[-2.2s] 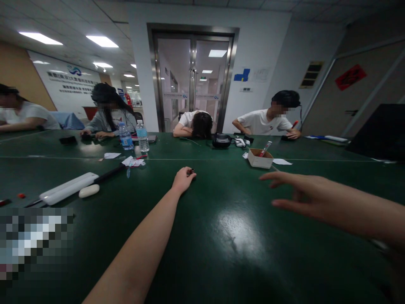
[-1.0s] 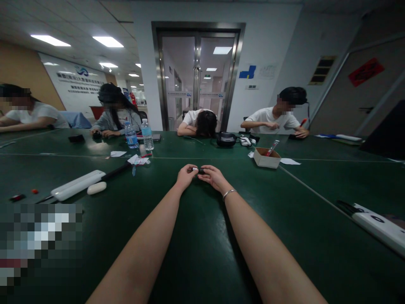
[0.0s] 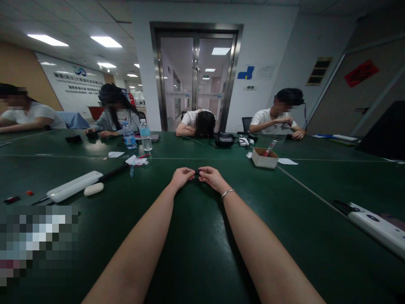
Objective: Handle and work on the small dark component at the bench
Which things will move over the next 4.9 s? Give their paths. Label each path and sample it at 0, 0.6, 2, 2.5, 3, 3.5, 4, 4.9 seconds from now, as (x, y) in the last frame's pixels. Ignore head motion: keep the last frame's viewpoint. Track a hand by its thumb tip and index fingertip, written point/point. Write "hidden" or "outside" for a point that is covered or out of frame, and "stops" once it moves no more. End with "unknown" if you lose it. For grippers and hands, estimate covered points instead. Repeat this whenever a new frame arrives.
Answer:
left hand: (196, 172)/(194, 172) (193, 168)/(192, 177) (60, 208)/(58, 213) (62, 205)/(56, 211) (71, 200)/(61, 206) (173, 173)/(171, 172) (192, 170)/(191, 174) (194, 172)/(194, 171)

